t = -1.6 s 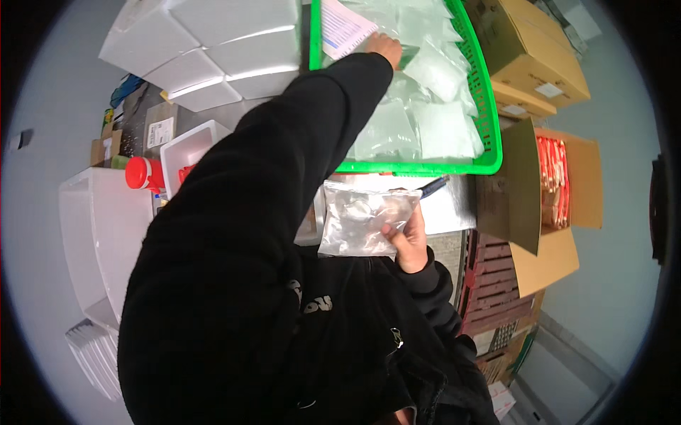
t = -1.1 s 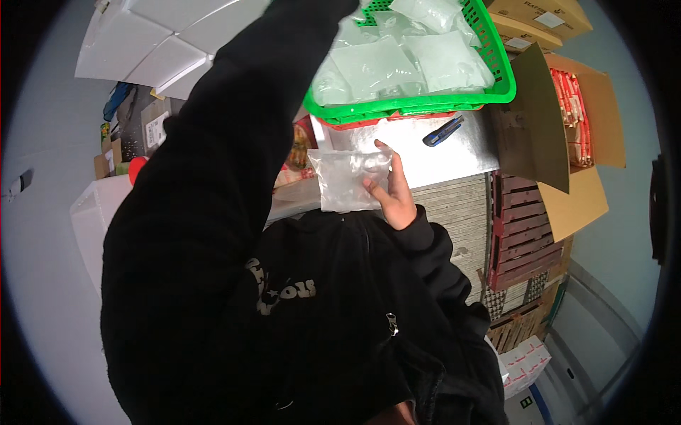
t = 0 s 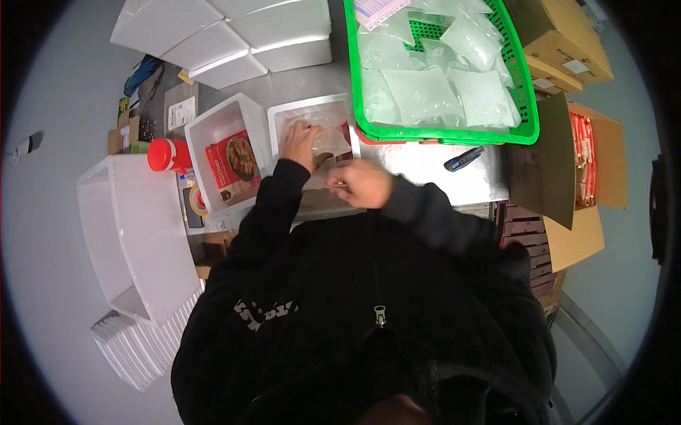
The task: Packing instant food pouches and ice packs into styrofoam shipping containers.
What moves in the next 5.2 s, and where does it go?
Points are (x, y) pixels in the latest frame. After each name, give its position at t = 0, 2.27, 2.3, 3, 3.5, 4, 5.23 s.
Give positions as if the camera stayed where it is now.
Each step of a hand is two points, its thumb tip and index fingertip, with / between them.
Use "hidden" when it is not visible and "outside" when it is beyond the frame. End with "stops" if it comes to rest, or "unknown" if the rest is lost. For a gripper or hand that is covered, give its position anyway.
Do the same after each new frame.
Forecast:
clear ice pack: hidden hidden hidden (437, 10) (438, 2) (379, 47) (233, 151)
left hand: (327, 152)/(320, 131) (431, 107)/(427, 71) (427, 102)/(421, 71) (390, 94)/(398, 87) (382, 85)/(388, 78) (324, 63)/(353, 50) (277, 186)/(270, 166)
right hand: (341, 190)/(338, 181) (400, 28)/(399, 29) (395, 27)/(395, 28) (427, 12)/(424, 15) (455, 0)/(455, 6) (429, 27)/(436, 31) (224, 123)/(221, 128)

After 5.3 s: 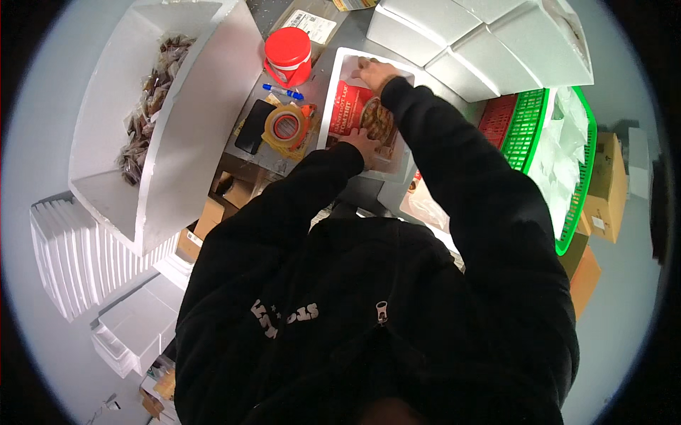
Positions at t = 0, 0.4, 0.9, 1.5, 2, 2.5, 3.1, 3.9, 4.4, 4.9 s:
clear ice pack: (367, 108) (367, 117) (406, 117) (406, 117) hidden hidden hidden hidden hidden hidden
frosted white ice pack: hidden hidden (554, 205) (587, 238) (362, 138) (365, 144) stops
clear ice pack: hidden hidden hidden (554, 169) (395, 77) (376, 94) stops
brown sauce packets: hidden hidden hidden hidden hidden hidden (179, 43) (390, 132) (380, 122) (380, 122)
left hand: (370, 163)/(373, 145) (369, 165)/(363, 157) (512, 199)/(521, 184) (539, 172)/(545, 174) (379, 90)/(406, 55) outside (190, 39)/(188, 40) (151, 8)/(154, 11) (201, 68)/(190, 65) (176, 66)/(172, 71)
right hand: (367, 82)/(357, 79) (353, 115)/(354, 90) (545, 196)/(567, 194) (593, 258)/(591, 221) (369, 168)/(355, 120) (442, 176)/(442, 172) (443, 189)/(443, 183) (396, 160)/(404, 144) (452, 162)/(461, 151) (452, 189)/(459, 181)

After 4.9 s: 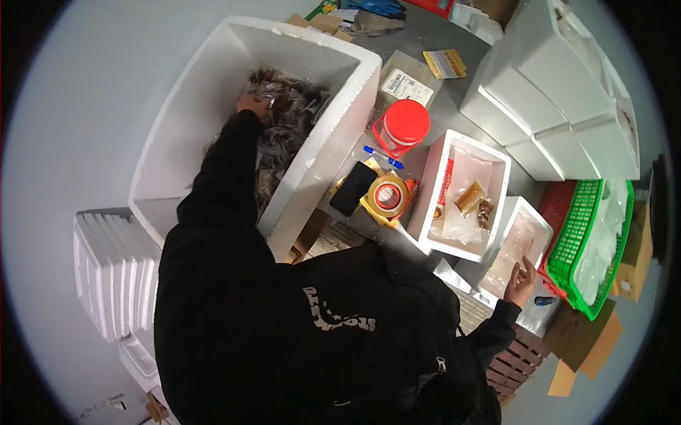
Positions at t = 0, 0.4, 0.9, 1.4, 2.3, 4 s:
frosted white ice pack: (460, 223) (460, 223) (460, 223) (460, 223) (436, 231) hidden
clear ice pack: (471, 173) (471, 173) (471, 173) (471, 173) (466, 189) hidden
brown sauce packets: (475, 203) (475, 203) (475, 203) (475, 203) (461, 203) hidden
brown sauce packets: (266, 103) (380, 79) (515, 258) (515, 258) (533, 270) hidden
small white styrofoam box: (463, 197) (463, 197) (460, 195) (459, 206) (477, 224) hidden
small white styrofoam box: (513, 252) (513, 252) (496, 245) (491, 237) (498, 248) hidden
left hand: (266, 101)/(260, 105) (291, 61)/(293, 68) (479, 230)/(467, 217) (471, 244)/(459, 233) (481, 247)/(477, 226) (414, 272)/(412, 278)
right hand: (519, 265)/(525, 258) (531, 290)/(537, 287) (497, 294)/(514, 274) (495, 287)/(515, 266) (517, 298)/(533, 271) (444, 253)/(432, 250)

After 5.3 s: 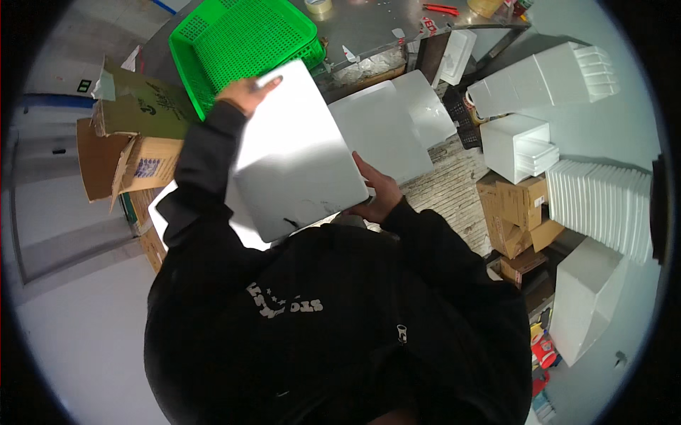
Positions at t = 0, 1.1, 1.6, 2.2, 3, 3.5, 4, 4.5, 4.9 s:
small white styrofoam box: (296, 151) (286, 66) (558, 228) (520, 387) (508, 367) (509, 378) stops
small white styrofoam box: (356, 191) (552, 226) (465, 375) (472, 381) (466, 382) (472, 395) stops
bunch of red food pouches: hidden hidden hidden hidden hidden (294, 423) (294, 423) (293, 418) outside
left hand: (278, 84)/(263, 82) (283, 67)/(272, 69) (548, 143)/(540, 133) (518, 360)/(540, 362) (507, 349)/(505, 352) (494, 400)/(494, 404) outside outside outside
right hand: (346, 213)/(356, 152) (531, 288)/(537, 278) (467, 368)/(467, 376) (485, 366)/(483, 370) (475, 364)/(476, 367) outside outside (289, 416)/(283, 416) outside

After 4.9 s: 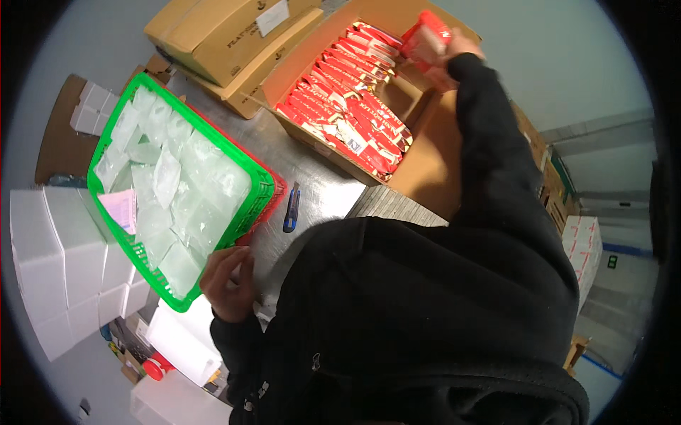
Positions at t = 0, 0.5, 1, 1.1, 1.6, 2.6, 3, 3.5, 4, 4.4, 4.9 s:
bunch of red food pouches: (429, 48) (365, 253) (185, 339) (193, 339) (213, 294) hidden hidden hidden hidden hidden hidden
red food pouch: hidden hidden hidden hidden (445, 44) (196, 309) stops
bunch of red food pouches: hidden hidden hidden hidden hidden hidden (385, 125) (382, 119) (408, 94) (280, 222) (301, 297)
left hand: (247, 257)/(245, 252) (269, 244)/(330, 182) (194, 351)/(188, 338) (200, 355)/(195, 345) (213, 294)/(220, 293) (211, 323)/(209, 318) (190, 311)/(188, 324) (180, 306)/(172, 311) (248, 263)/(222, 236) (253, 262)/(235, 225) (267, 301)/(253, 256)
right hand: (441, 59)/(453, 39) (408, 232)/(320, 206) (402, 102)/(404, 106) (399, 96)/(409, 100) (468, 40)/(472, 42) (433, 66)/(420, 57) (380, 144)/(401, 107) (390, 137)/(395, 112) (423, 137)/(432, 78) (376, 199)/(349, 160) (304, 288)/(285, 258)

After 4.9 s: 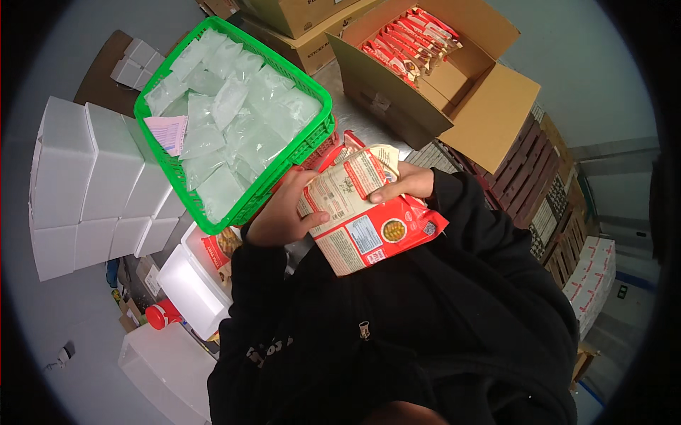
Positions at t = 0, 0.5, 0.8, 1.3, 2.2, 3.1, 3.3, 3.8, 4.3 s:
bunch of red food pouches: (367, 210) (322, 159) (160, 176) (194, 311) (210, 266) (211, 276) (198, 289) (191, 287) (191, 287)
red food pouch: hidden (433, 94) (433, 94) (386, 110) (293, 151) (216, 257) (216, 257) (216, 257) hidden
left hand: (324, 223)/(318, 173) (302, 197)/(289, 185) (193, 208)/(164, 200) (205, 326)/(197, 317) (213, 267)/(221, 286) (215, 279)/(217, 289) (201, 286)/(198, 287) (207, 184)/(191, 181) (203, 101)/(192, 101)
right hand: (374, 196)/(350, 176) (333, 155)/(325, 126) (424, 47)/(425, 54) (434, 89)/(444, 86) (303, 124)/(288, 102) (247, 204)/(245, 198) (291, 165)/(290, 158) (418, 68)/(419, 61) (335, 57)/(336, 50)

